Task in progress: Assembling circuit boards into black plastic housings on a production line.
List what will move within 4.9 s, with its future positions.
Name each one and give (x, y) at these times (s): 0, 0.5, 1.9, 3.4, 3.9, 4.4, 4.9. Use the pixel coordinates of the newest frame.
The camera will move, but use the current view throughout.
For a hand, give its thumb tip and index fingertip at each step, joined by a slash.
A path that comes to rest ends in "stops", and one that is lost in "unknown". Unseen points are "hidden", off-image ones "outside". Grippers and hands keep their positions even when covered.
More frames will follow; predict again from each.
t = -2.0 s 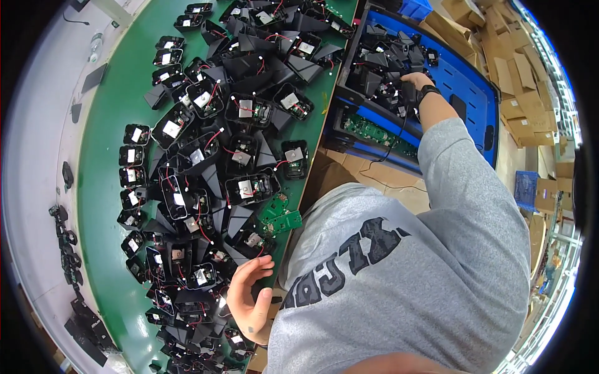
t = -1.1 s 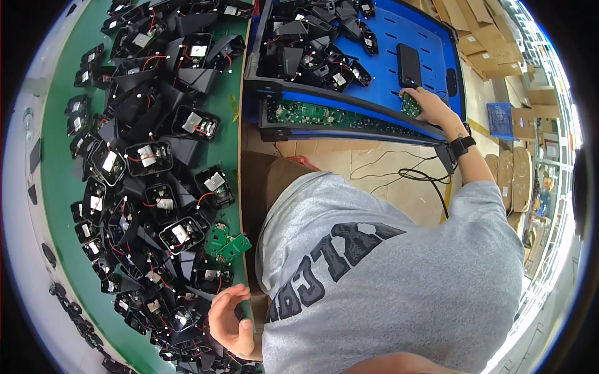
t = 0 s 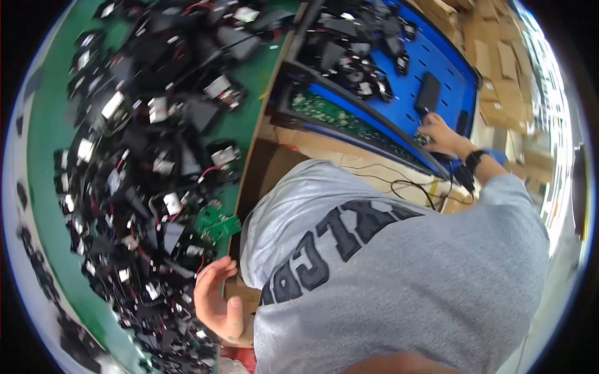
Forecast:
stack of green circuit boards: (423, 139) hidden (225, 242) (241, 178) (226, 177) (223, 175) (221, 181)
left hand: (240, 295)/(214, 260) (254, 303)/(221, 286) (250, 264)/(202, 259) (264, 186)/(249, 168) (243, 183)/(233, 161) (256, 194)/(259, 185) (246, 195)/(247, 183)
right hand: (429, 151)/(423, 135) (438, 119)/(430, 112) (243, 260)/(230, 246) (219, 161)/(200, 154) (255, 155)/(250, 132) (249, 148)/(246, 125) (264, 178)/(258, 177)

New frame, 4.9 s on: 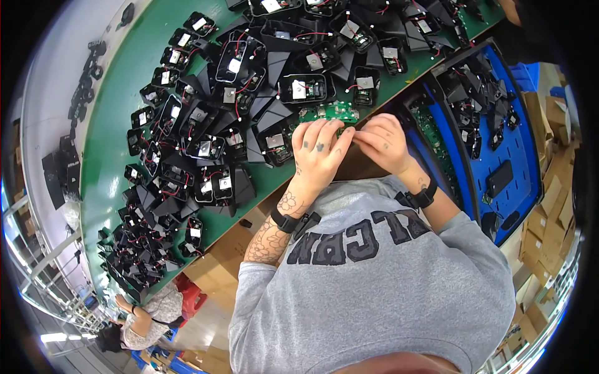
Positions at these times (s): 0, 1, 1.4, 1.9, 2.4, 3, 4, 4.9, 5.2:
green circuit board: hidden hidden (333, 119) (332, 113) (342, 88) (301, 78) (290, 128) (296, 125) (294, 121)
black plastic housing: (137, 142) (137, 142) (137, 142) (137, 142) (139, 144) (99, 148) (271, 136) (267, 132) (274, 133)
left hand: (341, 140)/(351, 130) (337, 167)/(343, 154) (336, 174)/(342, 166) (196, 207)/(187, 199) (130, 144)/(123, 134) (101, 148)/(90, 143) (287, 164)/(244, 120) (285, 155)/(241, 114) (293, 157)/(249, 115)
right hand: (359, 140)/(359, 133) (340, 137)/(339, 127) (331, 123)/(334, 117) (353, 106)/(355, 102) (339, 62)/(333, 56) (304, 81)/(276, 53) (296, 132)/(286, 109) (305, 124)/(293, 109) (305, 118)/(294, 103)

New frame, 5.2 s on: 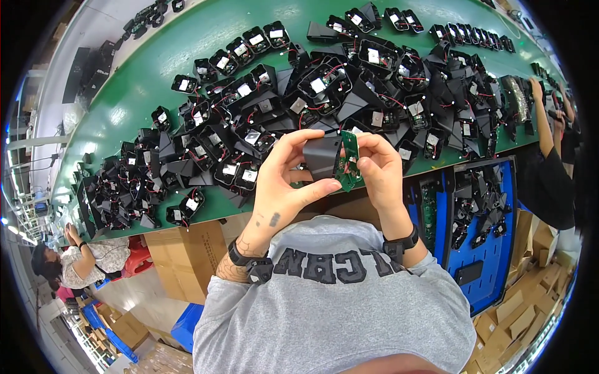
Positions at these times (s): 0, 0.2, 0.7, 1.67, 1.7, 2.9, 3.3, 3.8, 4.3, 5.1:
green circuit board: (349, 158) (349, 159) (351, 168) (349, 166) (350, 167) (338, 150) (334, 145) (332, 142) (328, 141) (338, 143)
black plastic housing: (322, 157) (324, 158) (323, 157) (332, 161) (331, 162) (325, 137) (317, 141) (316, 142) (312, 143) (322, 167)
left hand: (340, 186)/(319, 134) (340, 187)/(318, 132) (328, 159)/(323, 124) (344, 179)/(342, 131) (343, 179)/(342, 131) (335, 160)/(317, 111) (328, 151)/(319, 118) (330, 147)/(318, 122) (323, 145)/(309, 124) (331, 157)/(328, 147)
right hand: (362, 161)/(353, 143) (355, 163)/(355, 147) (346, 179)/(352, 160) (356, 157)/(349, 139) (356, 156)/(350, 138) (355, 152)/(364, 144) (339, 161)/(355, 156) (344, 149)/(348, 141) (340, 155)/(343, 151) (337, 152)/(335, 151)

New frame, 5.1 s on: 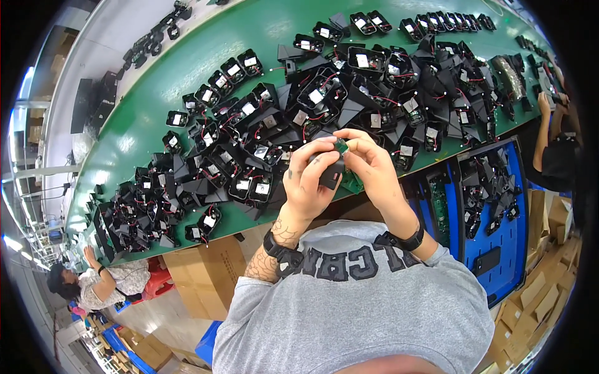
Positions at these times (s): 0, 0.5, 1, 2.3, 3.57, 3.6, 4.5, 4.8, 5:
green circuit board: (341, 147) (339, 147) (337, 154) (336, 152) (155, 138) (149, 137) (149, 141) stops
black plastic housing: (328, 172) (318, 161) (319, 149) (333, 152) (159, 139) (153, 139) (151, 142) stops
black plastic housing: (177, 119) (177, 119) (177, 119) (177, 119) (177, 119) (177, 119) (177, 119) (157, 121) (123, 113)
green circuit board: hidden hidden hidden hidden hidden hidden (382, 163) (385, 163) (393, 155)
left hand: (336, 161)/(331, 151) (332, 155)/(321, 136) (326, 147)/(314, 126) (332, 171)/(327, 120) (166, 141)/(147, 127) (157, 140)/(140, 127) (157, 126)/(150, 122) (154, 118)/(147, 118) (119, 111)/(114, 108)
right hand: (341, 156)/(339, 156) (343, 155)/(350, 142) (353, 176)/(352, 152) (346, 172)/(341, 153) (379, 173)/(379, 159) (379, 176)/(379, 162) (383, 169)/(383, 166) (389, 167)/(390, 166) (402, 158)/(406, 153)

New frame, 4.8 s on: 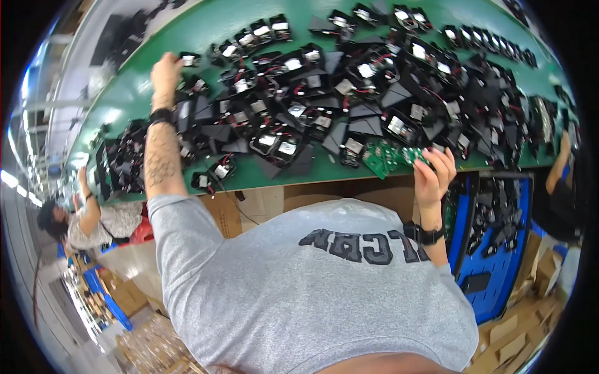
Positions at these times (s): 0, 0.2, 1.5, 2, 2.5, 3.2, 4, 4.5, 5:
black plastic housing: (188, 60) (156, 42) (366, 133) (374, 139) (371, 148) (371, 138) (378, 130) (374, 130) (378, 126)
green circuit board: (415, 156) (426, 150) (402, 137) (400, 133) (381, 154) (381, 138) (384, 140) (383, 142) (390, 136)
left hand: (183, 59)/(176, 58) (149, 43)/(144, 41) (367, 147)/(358, 109) (377, 157)/(370, 116) (378, 149)/(382, 127) (381, 144)/(379, 123) (381, 147)/(386, 131) (381, 152)/(390, 137) (381, 143)/(383, 130)
right hand: (417, 161)/(419, 160) (433, 156)/(439, 152) (407, 149)/(407, 144) (405, 147)/(408, 139) (396, 164)/(397, 158) (394, 153)/(394, 136) (381, 158)/(384, 151) (380, 160)/(382, 154) (385, 155)/(385, 150)

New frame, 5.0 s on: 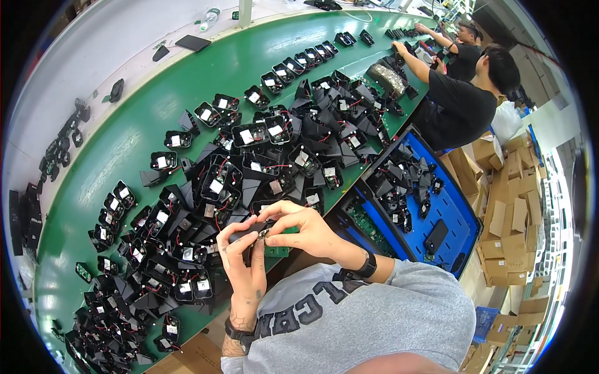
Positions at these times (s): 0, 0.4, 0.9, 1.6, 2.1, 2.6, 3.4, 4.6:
black plastic housing: (247, 237) (255, 250) (260, 246) (266, 256) (259, 249) (261, 252) (269, 246) (82, 259)
green circuit board: (264, 231) (263, 239) (273, 231) (279, 240) (273, 246) (267, 251) (269, 243) (82, 258)
left hand: (262, 241)/(254, 234) (262, 248)/(253, 239) (269, 244)/(263, 234) (273, 251)/(266, 242) (267, 254)/(246, 231) (262, 252)/(251, 224) (270, 257)/(260, 225) (79, 258)/(71, 250)
right hand: (271, 246)/(269, 242) (271, 253)/(269, 248) (277, 244)/(276, 239) (283, 250)/(290, 232) (293, 260)/(273, 238) (282, 268)/(267, 247) (270, 246)/(258, 219) (318, 211)/(310, 201)

